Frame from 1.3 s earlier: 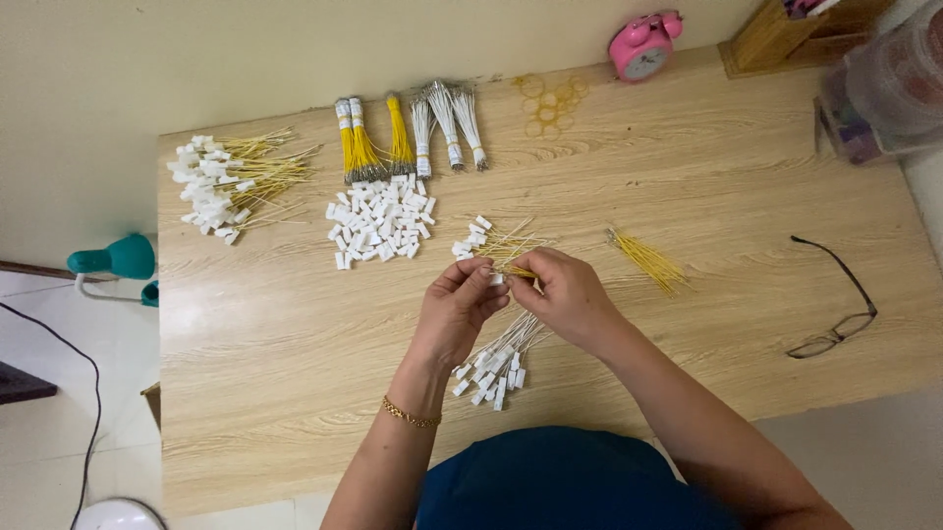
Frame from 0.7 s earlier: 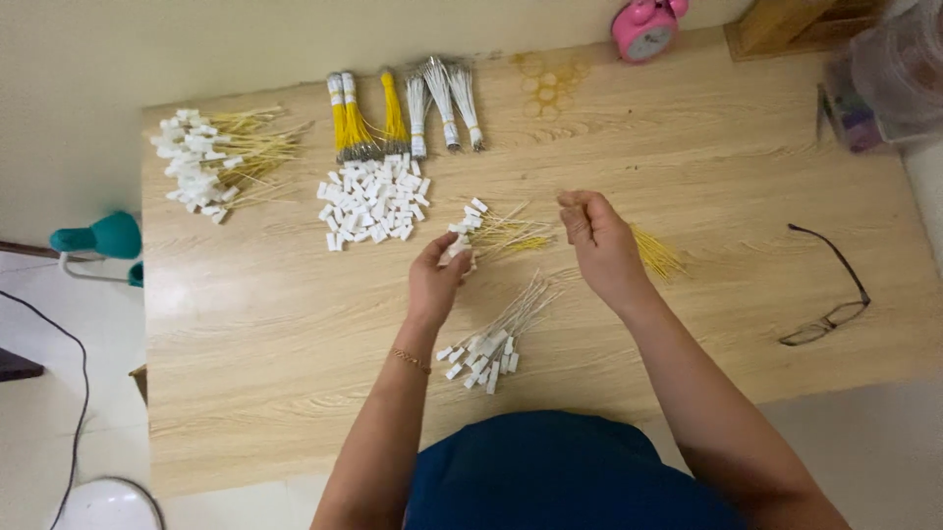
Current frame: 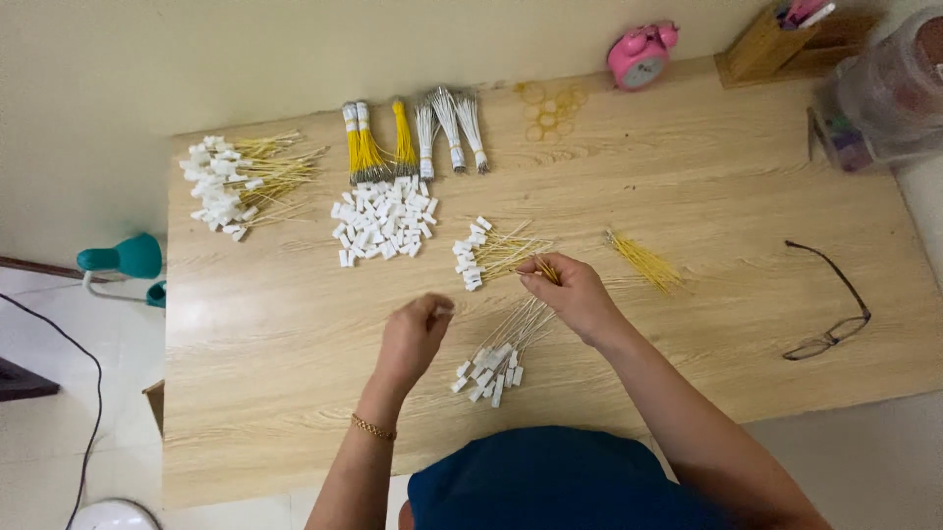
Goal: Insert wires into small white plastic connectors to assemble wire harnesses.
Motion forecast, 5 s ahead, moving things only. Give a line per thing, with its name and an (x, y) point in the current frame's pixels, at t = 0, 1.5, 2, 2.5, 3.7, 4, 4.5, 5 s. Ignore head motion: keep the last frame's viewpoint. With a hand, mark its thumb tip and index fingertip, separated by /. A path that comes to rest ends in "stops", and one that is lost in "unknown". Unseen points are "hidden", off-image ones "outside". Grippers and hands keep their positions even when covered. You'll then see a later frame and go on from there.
small bunch of yellow wires: (547, 269) (533, 257) (521, 267) hidden (539, 260) (541, 261) (531, 258) (524, 264)
white connector with wire: (443, 311) (497, 271) (504, 274) (477, 263) hidden hidden hidden hidden
left hand: (448, 315)/(449, 307) (487, 274)/(496, 262) (496, 275)/(501, 266) (469, 353)/(460, 332) (483, 270)/(485, 252) (477, 270)/(479, 253) (483, 273)/(481, 257) (482, 273)/(481, 261)
right hand: (524, 280)/(520, 275) (520, 268)/(526, 271) (511, 272)/(520, 273) (499, 254)/(511, 264) (516, 265)/(514, 265) (518, 263)/(520, 266) (514, 266)/(516, 269) (512, 271)/(518, 273)

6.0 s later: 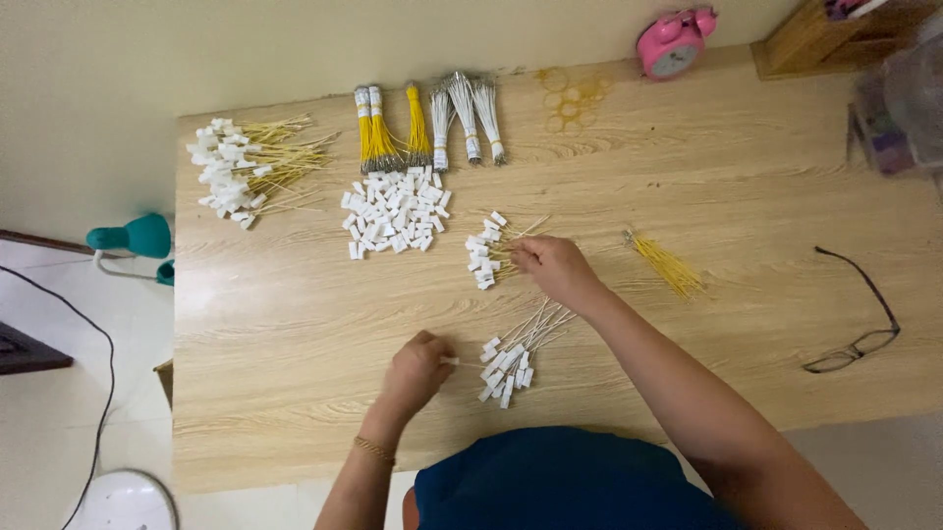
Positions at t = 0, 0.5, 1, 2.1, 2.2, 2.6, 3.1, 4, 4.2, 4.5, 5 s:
small bunch of yellow wires: (549, 261) (555, 261) (554, 267) (552, 262) (553, 265) (543, 262) (528, 257) (558, 263) stops
white connector with wire: (449, 359) (485, 278) (513, 271) (504, 265) (504, 266) (503, 267) (494, 266) hidden hidden hidden hidden
white connector with wire: hidden hidden hidden hidden hidden hidden hidden (493, 278) (509, 265) stops
left hand: (451, 365)/(449, 357) (489, 285)/(493, 272) (514, 270)/(519, 267) (498, 267)/(502, 255) (498, 268)/(502, 256) (499, 267)/(503, 259) (496, 272)/(496, 251) (489, 281)/(492, 274) (503, 266)/(510, 258) (507, 268)/(512, 267) (493, 264)/(503, 254)
right hand: (513, 256)/(509, 250) (532, 270)/(533, 268) (529, 274)/(527, 271) (528, 272)/(530, 271) (530, 270)/(530, 270) (523, 265)/(531, 272) (513, 260)/(520, 261) (536, 265)/(534, 265) (530, 272)/(530, 270) (530, 275)/(531, 271) (534, 266)/(534, 266)

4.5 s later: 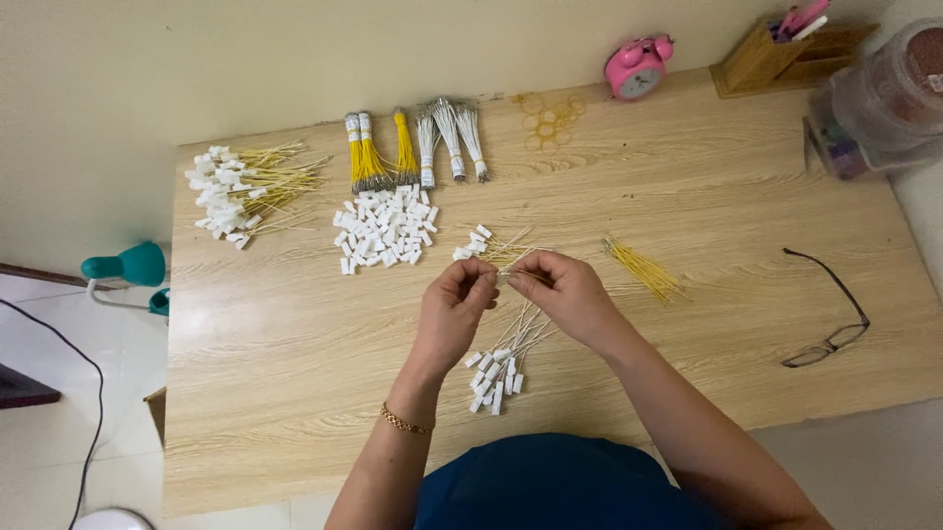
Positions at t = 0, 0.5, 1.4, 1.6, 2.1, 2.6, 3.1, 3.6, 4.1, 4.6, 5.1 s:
bunch of yellow wires with metal tips: (642, 269) (642, 269) (642, 269) (642, 269) (642, 269) (642, 269) (642, 269) (642, 269) (642, 269) (642, 269) (624, 239)
white connector with wire: (498, 275) (492, 273) (494, 274) (491, 273) (473, 270) hidden hidden hidden hidden hidden hidden
white connector with wire: (473, 359) (473, 359) (473, 359) (473, 359) (473, 359) (480, 292) (489, 286) (492, 283) (490, 281) (492, 254) hidden
left hand: (491, 276)/(495, 276) (477, 273)/(487, 264) (482, 271)/(488, 265) (480, 270)/(486, 264) (472, 362)/(466, 348) (475, 305)/(473, 294) (482, 295)/(489, 279) (485, 289)/(492, 276) (487, 288)/(495, 275) (511, 317)/(493, 295) (507, 351)/(507, 342)
right hand: (513, 282)/(514, 279) (516, 273)/(516, 274) (513, 275)/(514, 273) (504, 276)/(508, 277) (499, 265)/(499, 261) (510, 287)/(508, 282) (519, 284)/(525, 279) (519, 283)/(520, 277) (509, 281)/(519, 283) (509, 250)/(515, 255) (611, 244)/(625, 232)

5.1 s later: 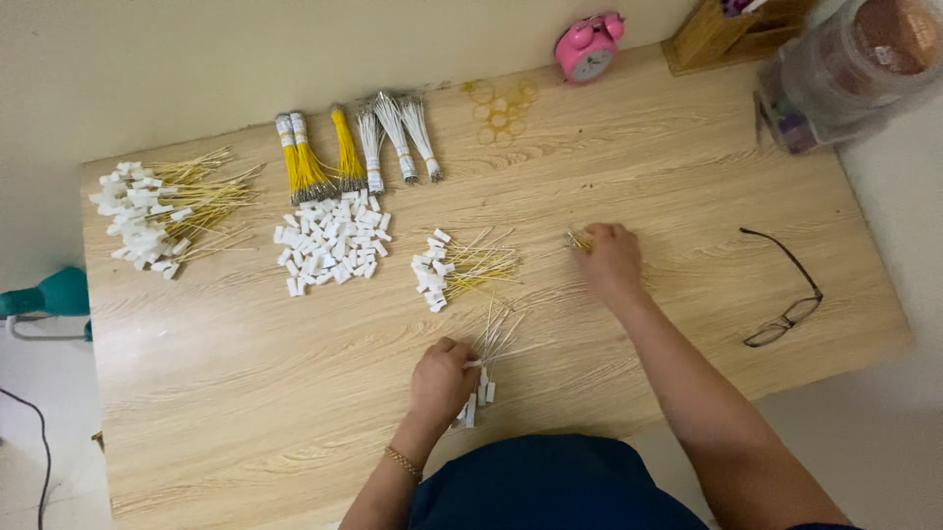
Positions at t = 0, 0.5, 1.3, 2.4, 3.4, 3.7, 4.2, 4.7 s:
bunch of yellow wires with metal tips: (585, 244) (585, 255) (509, 296) (585, 237) (501, 301) (502, 301) (500, 306) (493, 298)
white connector with wire: (471, 364) (451, 335) (451, 315) (438, 313) (460, 298) stops
left hand: (474, 368)/(473, 358) (460, 341)/(455, 334) (461, 316)/(462, 303) (443, 320)/(443, 308) (460, 302)/(462, 300) (445, 300)/(448, 281) stops
right hand: (573, 244)/(586, 230) (590, 267)/(601, 258) (511, 297)/(509, 303) (580, 241)/(565, 227) (481, 303)/(482, 297) (488, 297)/(495, 292) (483, 306)/(489, 295) (481, 298)/(494, 295)

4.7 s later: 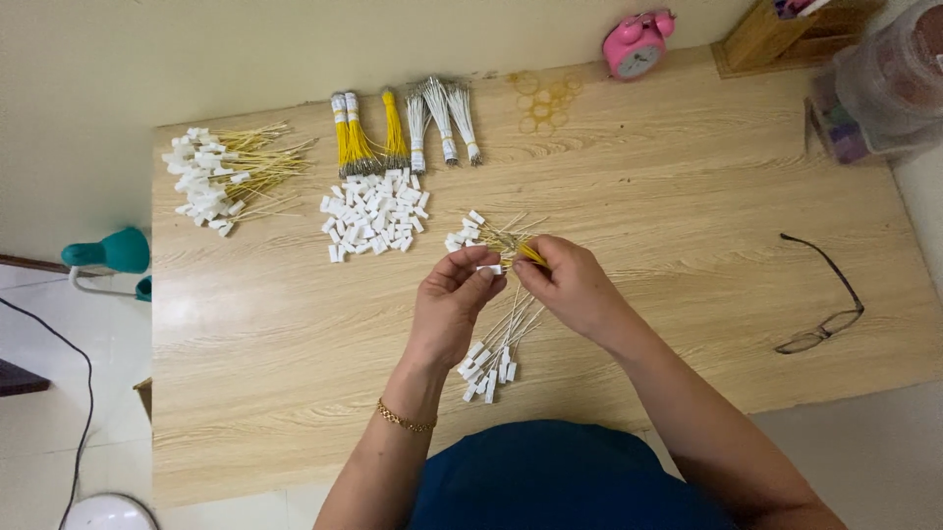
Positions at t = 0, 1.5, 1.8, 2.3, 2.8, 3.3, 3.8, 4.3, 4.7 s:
bunch of yellow wires with metal tips: (532, 255) (596, 226) (550, 252) (541, 260) (540, 263) (542, 262) (540, 264) (531, 267) (529, 266)
white connector with wire: (491, 269) (469, 276) hidden hidden hidden hidden hidden hidden hidden
white connector with wire: hidden hidden hidden (471, 339) (486, 279) (500, 272) stops
left hand: (485, 271)/(485, 254) (476, 284)/(470, 263) (487, 343)/(475, 336) (471, 344)/(471, 334) (492, 283)/(493, 272) (501, 274)/(502, 278) (478, 261)/(493, 269) (486, 264)/(500, 275) (488, 264)/(496, 274)
right hand: (515, 266)/(527, 266) (584, 231)/(583, 215) (542, 262)/(539, 260) (529, 267)/(532, 281) (520, 272)/(527, 285) (518, 275)/(518, 277) stops

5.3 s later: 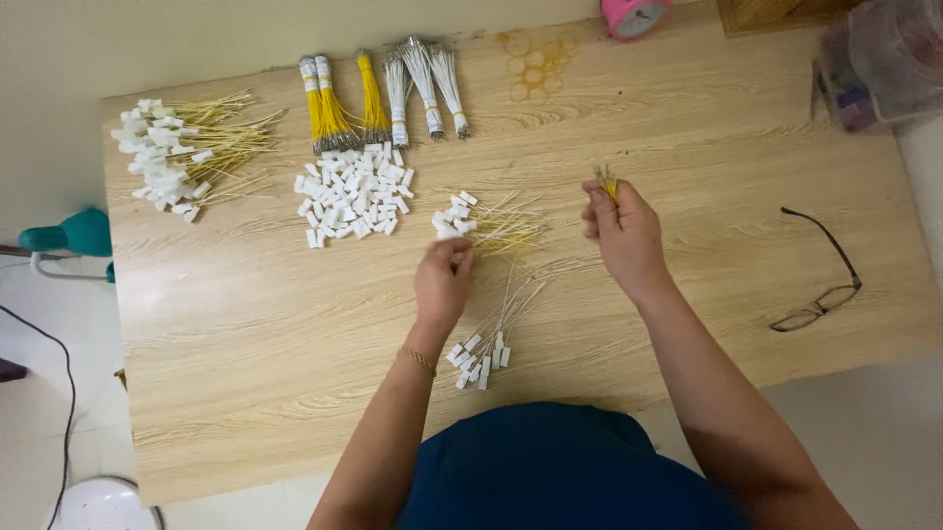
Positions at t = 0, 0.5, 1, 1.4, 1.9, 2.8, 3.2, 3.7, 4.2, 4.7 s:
bunch of yellow wires with metal tips: (610, 187) (556, 221) (535, 245) (524, 253) (532, 248) (535, 246) (522, 246) (503, 230) (515, 208) (516, 253)
white connector with wire: hidden hidden (474, 302) (490, 261) (492, 260) (486, 254) (486, 254) (476, 242) hidden hidden
left hand: (473, 251)/(468, 246) (505, 326)/(490, 324) (491, 309)/(486, 302) (487, 264)/(489, 260) (489, 263)/(493, 256) (475, 257)/(485, 244) (477, 256)/(485, 243) (467, 322)/(455, 300) (453, 346)/(449, 339) (477, 270)/(477, 260)
right hand: (594, 193)/(582, 194) (546, 229)/(547, 239) (521, 252)/(516, 257) (510, 262)/(504, 261) (507, 260)/(506, 258) (513, 258)/(520, 258) (507, 256)/(512, 256) (494, 238)/(502, 247) (509, 213)/(506, 217) (493, 265)/(495, 261)

